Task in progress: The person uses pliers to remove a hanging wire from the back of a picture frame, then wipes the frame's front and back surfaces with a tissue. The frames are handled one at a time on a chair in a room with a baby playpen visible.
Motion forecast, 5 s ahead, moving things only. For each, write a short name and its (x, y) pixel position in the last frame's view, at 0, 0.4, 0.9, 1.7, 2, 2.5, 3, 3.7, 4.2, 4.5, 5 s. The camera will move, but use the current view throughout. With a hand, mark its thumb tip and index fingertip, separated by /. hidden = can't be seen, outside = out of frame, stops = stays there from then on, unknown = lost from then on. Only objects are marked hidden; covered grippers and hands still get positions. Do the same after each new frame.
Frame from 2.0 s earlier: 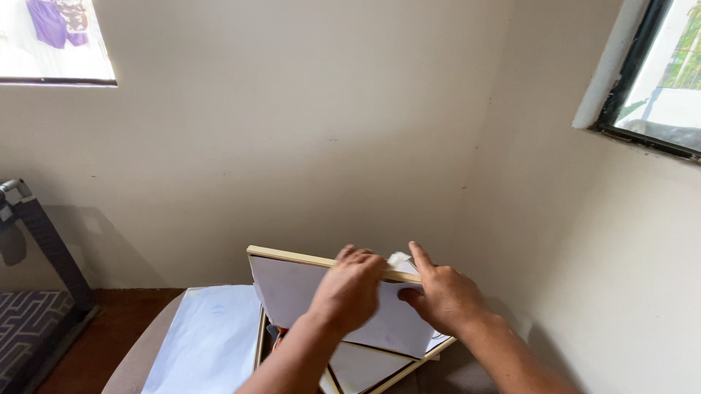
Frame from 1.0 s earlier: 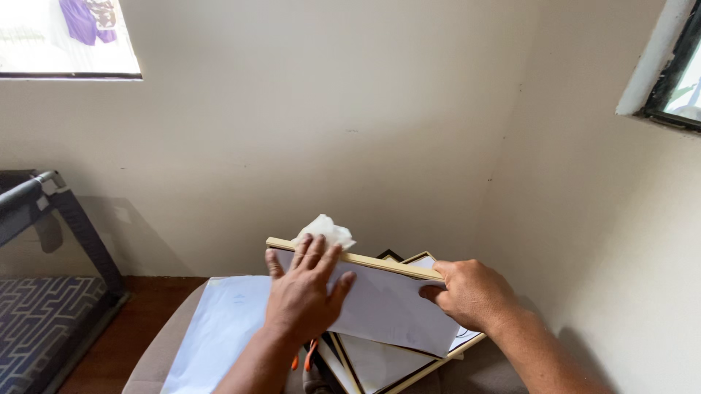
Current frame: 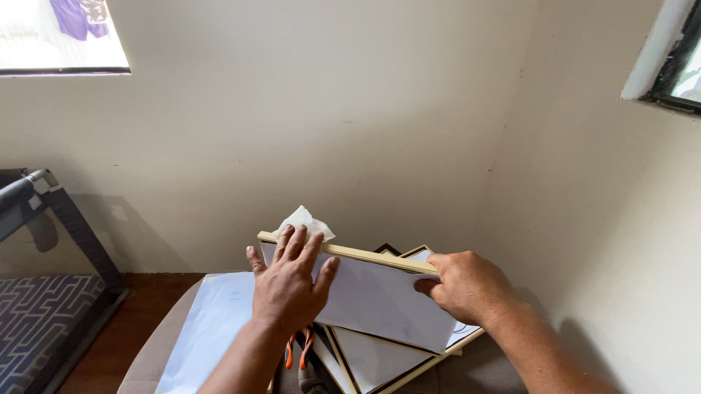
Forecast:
cream picture frame with brown backing and red sticker: (361, 292) (365, 289) (359, 290) (353, 286) (356, 290) (369, 290) (368, 292) (351, 261) (355, 269) (364, 270) (362, 271)
white wiping tissue: (303, 227) (322, 224) (379, 239) (431, 253) (369, 241) (293, 226) (298, 224) (419, 234) (368, 204) (305, 195) (292, 200)
left hand: (340, 257)/(322, 226) (348, 264)/(334, 230) (411, 291)/(399, 244) (474, 306)/(456, 261) (441, 294)/(425, 254) (278, 244)/(292, 221) (274, 251)/(282, 230) (386, 240)/(416, 212) (375, 264)/(364, 214) (335, 249)/(314, 199) (276, 212)/(278, 197)
right hand: (420, 288)/(431, 283) (421, 286)/(433, 280) (423, 285)/(432, 279) (442, 268)/(439, 271) (431, 285)/(440, 282) (432, 288)/(443, 280) (441, 283)/(446, 280) (401, 247)/(405, 248) (402, 254)/(396, 258) (406, 254)/(404, 259) (407, 257)/(406, 259)

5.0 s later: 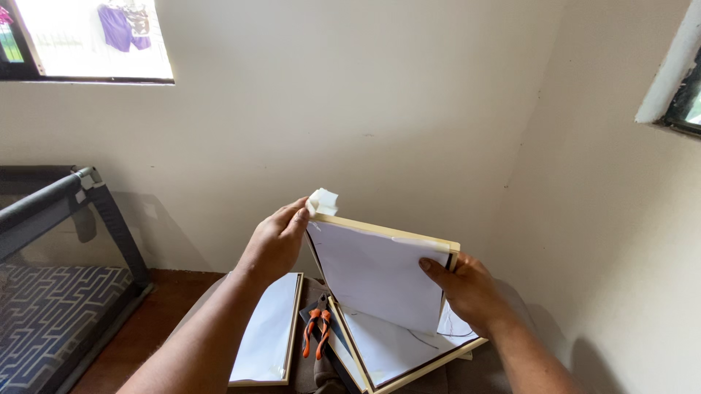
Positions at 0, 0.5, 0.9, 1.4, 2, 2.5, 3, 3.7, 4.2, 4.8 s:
cream picture frame with brown backing and red sticker: (381, 271) (398, 254) (407, 249) (396, 305) (385, 314) (387, 335) (380, 344) (380, 340) stops
white wiping tissue: (321, 204) (341, 224) (398, 266) (347, 294) (361, 309) (367, 335) (410, 300) (386, 280) (410, 288) (419, 287)
left hand: (307, 213)/(308, 200) (332, 239)/(335, 218) (383, 287)/(391, 271) (342, 305)/(342, 306) (358, 323)/(352, 319) (367, 343)/(358, 345) (414, 329)/(408, 302) (416, 308)/(391, 280) (431, 322)/(417, 291) (429, 305)/(423, 287)
right hand: (423, 261)/(421, 264) (448, 244)/(464, 252) (462, 232)/(442, 232) (460, 309)/(448, 303) (444, 333)/(470, 297) (431, 317)/(454, 296) (419, 323)/(444, 295) (423, 328)/(463, 294) (430, 340)/(474, 295) (431, 336)/(479, 293)

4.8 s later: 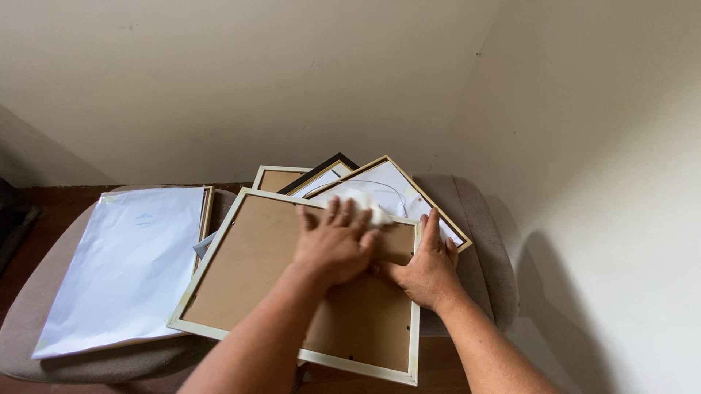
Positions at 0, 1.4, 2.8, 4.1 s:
cream picture frame with brown backing and red sticker: (307, 279) (312, 284) (325, 288) (339, 268)
white wiping tissue: (361, 208) (351, 206) (246, 210) (224, 260)
left hand: (373, 232)/(367, 206) (368, 243)/(363, 211) (285, 236)/(259, 208) (259, 273)/(240, 267)
right hand: (377, 266)/(438, 209) (377, 269)/(434, 208) (379, 273)/(429, 218) (422, 241)/(433, 222)

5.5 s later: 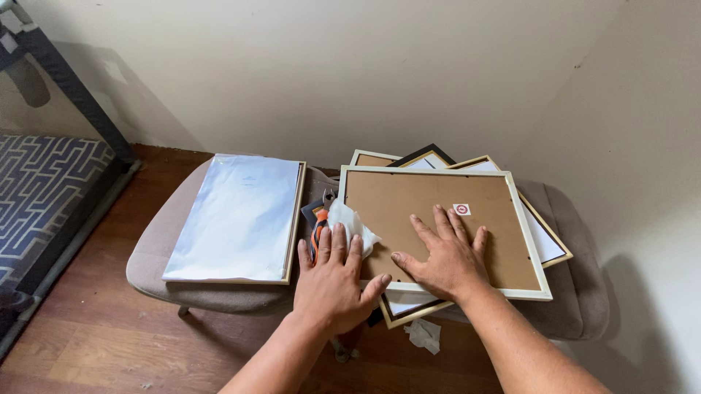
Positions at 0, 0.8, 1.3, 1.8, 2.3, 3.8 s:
cream picture frame with brown backing and red sticker: (434, 228) (435, 227) (434, 228) (437, 230) (433, 230) (420, 214)
white wiping tissue: (350, 228) (350, 179) (350, 237) (352, 255) (363, 265) (408, 254)
left hand: (389, 271)/(355, 229) (391, 209)/(356, 179) (390, 282)/(349, 242) (390, 309)/(354, 263) (397, 328)/(368, 275) (436, 316)/(409, 261)
right hand: (395, 256)/(415, 214) (397, 259)/(414, 222) (394, 259)/(415, 218) (394, 258)/(416, 218) (400, 261)/(414, 220) (440, 279)/(445, 240)

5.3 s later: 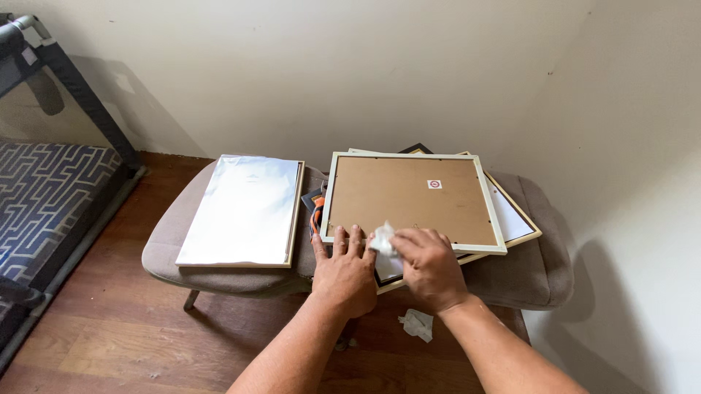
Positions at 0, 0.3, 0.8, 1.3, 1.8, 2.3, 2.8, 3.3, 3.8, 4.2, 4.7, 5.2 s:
white wiping tissue: (382, 240) (428, 242) (457, 237) (451, 236) (474, 236) (444, 232) (458, 224) (473, 217) (464, 173) (467, 198) (474, 187) (473, 181)
left hand: (361, 282)/(368, 235) (361, 283)/(370, 234) (359, 283)/(374, 234) (361, 279)/(377, 226) (363, 280)/(383, 230) stops
right hand: (399, 253)/(394, 245) (448, 252)/(439, 248) (445, 267)/(458, 236) (438, 276)/(460, 237) (453, 272)/(478, 235) (428, 263)/(453, 231) (438, 256)/(462, 221) (447, 244)/(478, 216) (442, 190)/(471, 170) (449, 225)/(474, 198) (451, 206)/(480, 182) (450, 202)/(474, 178)

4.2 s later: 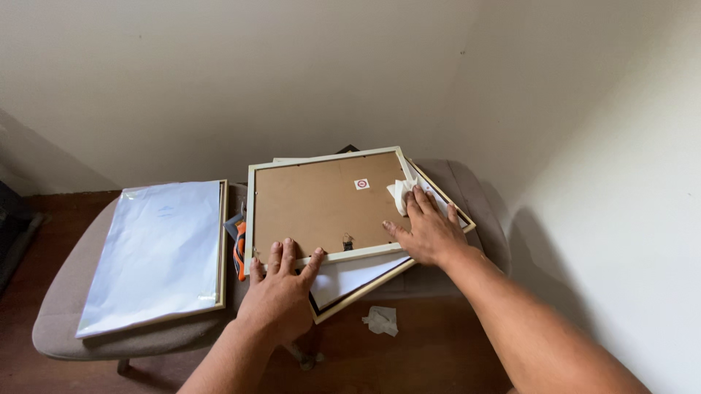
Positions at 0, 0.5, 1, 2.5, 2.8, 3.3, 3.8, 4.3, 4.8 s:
cream picture frame with brown backing and red sticker: (333, 205) (343, 205) (342, 204) (346, 204) (344, 206) stops
white wiping tissue: (402, 194) (407, 181) (405, 175) (332, 181) (332, 200) (321, 227) (352, 180) (322, 205) (214, 223)
left hand: (292, 308)/(318, 248) (290, 308)/(321, 250) (294, 307)/(321, 250) (307, 308)/(326, 250) (305, 310)/(323, 253) (348, 267)/(329, 232) (358, 202)/(350, 182) (310, 226)/(311, 210) (208, 238)/(213, 235)
right hand: (388, 225)/(409, 192) (387, 205)/(413, 174) (385, 201)/(407, 171) (319, 208)/(334, 182) (328, 224)/(337, 198) (342, 253)/(348, 198) (344, 265)/(349, 246) (349, 274)/(343, 231) (352, 266)/(342, 224)

